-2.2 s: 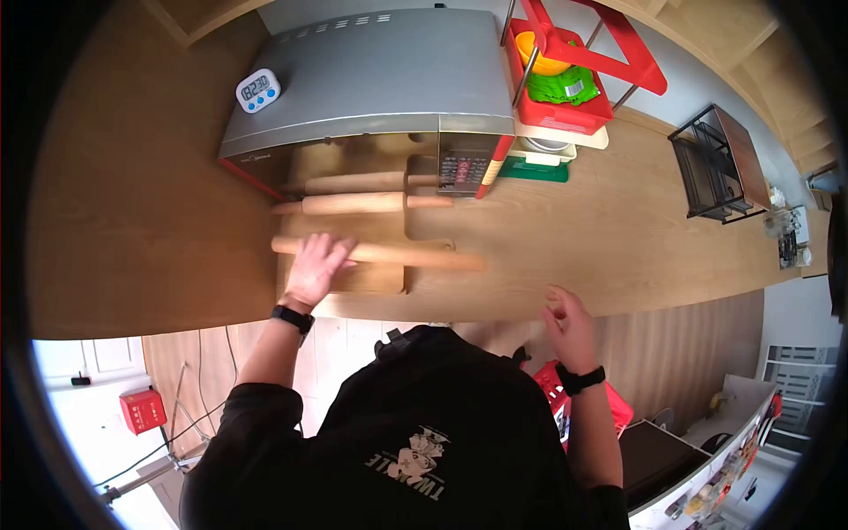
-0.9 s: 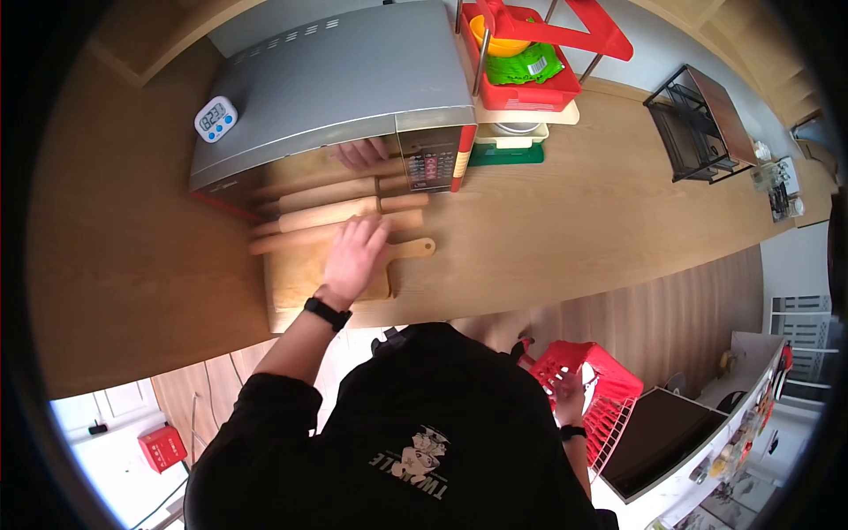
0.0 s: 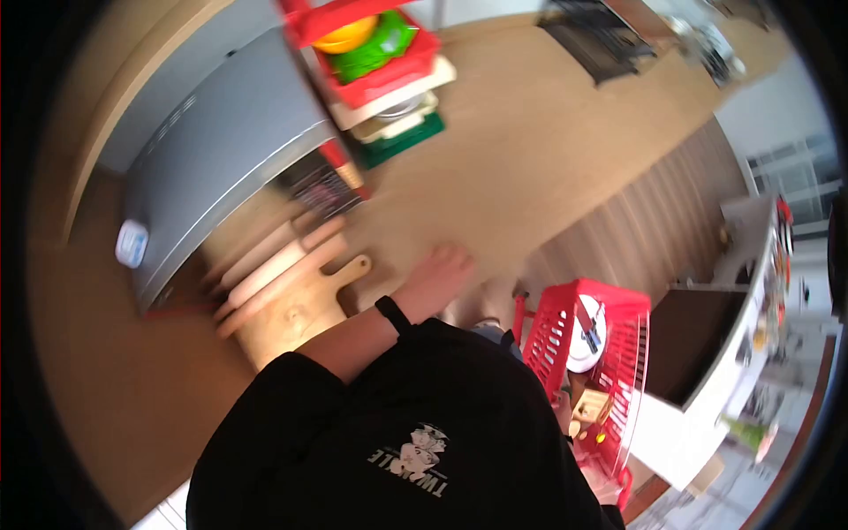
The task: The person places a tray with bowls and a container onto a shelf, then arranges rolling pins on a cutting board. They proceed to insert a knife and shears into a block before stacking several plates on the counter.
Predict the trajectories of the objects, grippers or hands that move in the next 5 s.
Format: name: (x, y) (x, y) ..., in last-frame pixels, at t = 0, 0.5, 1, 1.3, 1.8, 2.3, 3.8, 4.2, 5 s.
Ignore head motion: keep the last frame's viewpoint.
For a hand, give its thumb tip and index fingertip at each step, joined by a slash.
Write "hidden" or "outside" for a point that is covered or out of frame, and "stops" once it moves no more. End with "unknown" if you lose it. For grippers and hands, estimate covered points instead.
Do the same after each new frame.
red shopping cart: (590, 378) (600, 411) (594, 417) (609, 358) stops
wooden knife block: (591, 407) (591, 407) (591, 407) (591, 407) (586, 400) (627, 407) (549, 96) (531, 107) (520, 130)
left hand: (454, 288)/(465, 263) (467, 292)/(490, 260) (504, 265)/(527, 231) (509, 267)/(533, 233) (504, 272)/(533, 232) (509, 259)/(528, 223) (543, 141)/(541, 131) (532, 159)/(521, 161) (504, 187)/(495, 164)
right hand: (545, 404)/(554, 394) (530, 450)/(540, 446) (532, 445)/(540, 446) (584, 430)/(586, 430) (598, 407)/(601, 408) (642, 418)/(640, 420) (653, 323)/(647, 326) (620, 346)/(615, 346) (585, 358)/(592, 351)

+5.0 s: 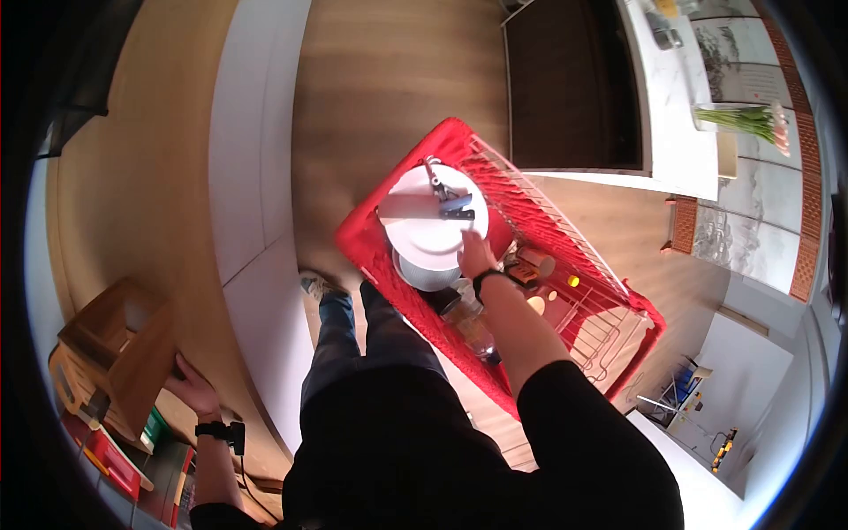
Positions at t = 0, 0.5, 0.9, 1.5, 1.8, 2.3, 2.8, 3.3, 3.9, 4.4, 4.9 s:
black-handled cleaver: (420, 208) (415, 220) (348, 262) hidden hidden hidden hidden (94, 456) (94, 438) stops
left hand: (176, 355)/(156, 352) (177, 356)/(161, 352) (182, 359)/(181, 354) (177, 373)/(168, 365) (177, 381)/(167, 372) (157, 359)/(123, 345) (165, 358)/(133, 338) (162, 359)/(130, 340) (164, 360)/(128, 336) (173, 328)/(162, 319) (204, 260)/(196, 245)
right hand: (461, 252)/(462, 233) (450, 243)/(453, 237) (467, 283)/(476, 280) unknown

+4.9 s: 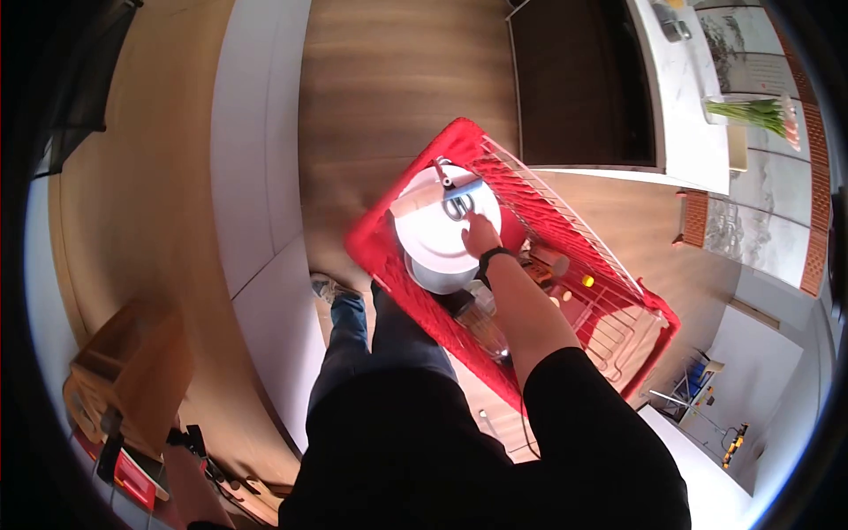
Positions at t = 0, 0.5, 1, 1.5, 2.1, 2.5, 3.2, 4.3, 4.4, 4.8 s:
blue-handled cleaver: (432, 196) (424, 208) (428, 214) (474, 244) (318, 503) outside outside outside outside outside
black and white kitchen shears: (452, 193) (452, 193) (441, 223) (482, 284) hidden hidden hidden hidden hidden hidden
left hand: (212, 270)/(203, 255) (215, 307)/(207, 295) (216, 333)/(207, 321) (193, 358)/(182, 345) outside unknown
right hand: (465, 230)/(465, 217) (461, 203)/(462, 203) (459, 232)/(464, 221) (508, 294)/(519, 278) (464, 489)/(462, 517) outside outside outside outside outside

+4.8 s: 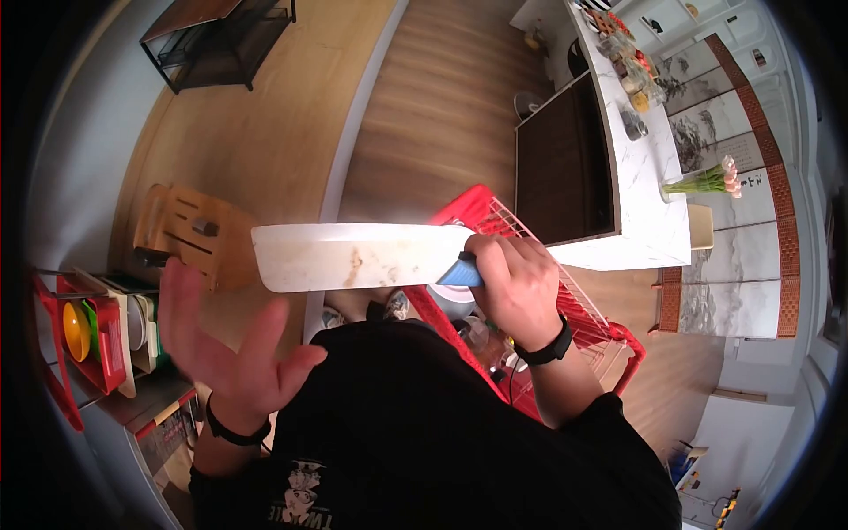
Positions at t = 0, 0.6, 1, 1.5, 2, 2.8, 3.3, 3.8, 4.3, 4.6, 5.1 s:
blue-handled cleaver: (374, 257) (382, 169) (355, 180) (265, 121) (161, 211) (119, 250) (120, 248) (136, 253) (152, 237) stops
black and white kitchen shears: hidden (378, 247) (339, 241) (285, 299) (248, 353) (259, 331) (263, 328) (257, 325) (265, 327) (281, 261) (284, 217)
left hand: (328, 342)/(275, 270) (368, 313)/(354, 269) (289, 302)/(296, 289) (242, 357)/(245, 339) (230, 378)/(227, 369) (244, 375)/(242, 364) (245, 374)/(243, 362) (238, 375)/(237, 362) (237, 385)/(235, 368) (225, 349)/(230, 321) (222, 303)/(271, 306)
right hand: (478, 259)/(476, 242) (380, 265)/(388, 242) (379, 261)/(375, 235) (291, 245)/(295, 206) (191, 209)/(173, 186) (99, 220)/(98, 205) (95, 211)/(99, 190) (111, 240)/(114, 227) (175, 260)/(169, 242) (248, 368)/(219, 344) (244, 286)/(220, 283)

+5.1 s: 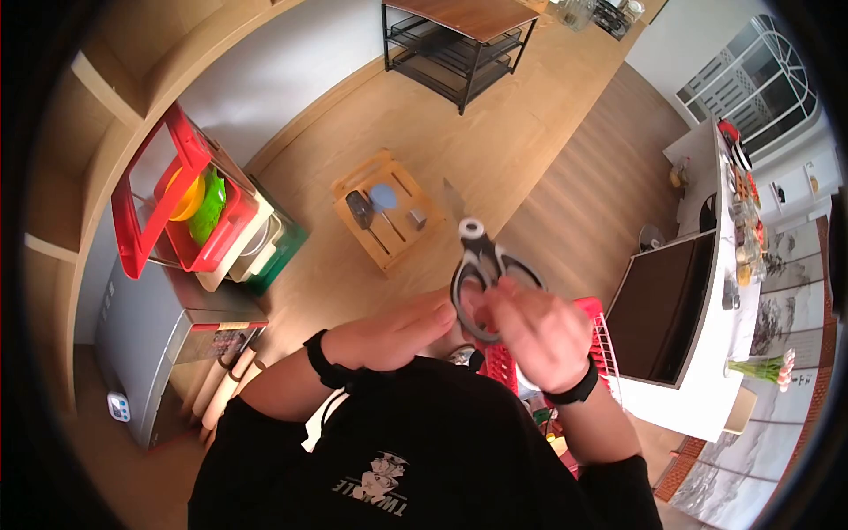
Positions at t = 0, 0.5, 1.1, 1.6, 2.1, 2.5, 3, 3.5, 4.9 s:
wooden knife block: (388, 212) (388, 212) (388, 212) (388, 212) (388, 211) (352, 172) (297, 142) (272, 147) (264, 141)
black-handled cleaver: (359, 209) (359, 209) (359, 209) (359, 209) (359, 209) (318, 157) (260, 127) (232, 132) (231, 129)
blue-handled cleaver: (383, 197) (383, 197) (383, 197) (383, 197) (383, 197) (339, 146) (273, 113) (243, 119) (240, 118)
black and white kitchen shears: (480, 252) (426, 171) (368, 141) (361, 132) (383, 166) (349, 120) (280, 93) (248, 100) (252, 99)
left hand: (455, 302)/(475, 323) (392, 306)/(376, 284) (387, 293)/(390, 276) (389, 293)/(392, 275) (407, 270)/(394, 273) (374, 223)/(360, 232) (321, 185)/(305, 193) (270, 193)/(274, 190) (312, 161)/(309, 151)
right hand: (499, 304)/(495, 294) (441, 166)/(459, 172) (388, 147)/(394, 143) (382, 143)/(393, 150) (548, 261)/(548, 252) (559, 396)/(559, 397) (549, 428)/(551, 425) (537, 440)/(542, 435) (529, 432)/(530, 427)

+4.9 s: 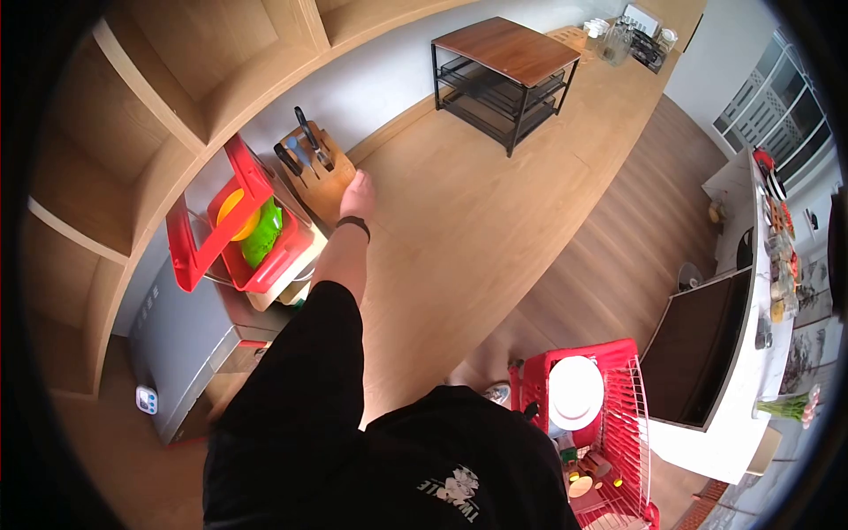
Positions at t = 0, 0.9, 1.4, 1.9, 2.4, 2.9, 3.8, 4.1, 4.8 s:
large white plate: (574, 392) (574, 392) (574, 392) (574, 392) (569, 393) (585, 399) (467, 287) (425, 263) (421, 248)
left hand: (365, 196)/(363, 186) (364, 268)/(360, 259) (438, 328)/(449, 289) (435, 340)/(454, 294) (437, 346)/(451, 296) (453, 351)/(457, 296) (415, 322)/(419, 308) (379, 301)/(379, 294) (378, 286)/(375, 285)
right hand: (554, 469)/(556, 465) (541, 472)/(542, 467) (539, 471)/(542, 471) (574, 441)/(569, 443) (562, 415)/(547, 420) (589, 420)/(583, 416) (511, 314)/(505, 306) (499, 316)/(501, 309) (578, 396)/(581, 389)

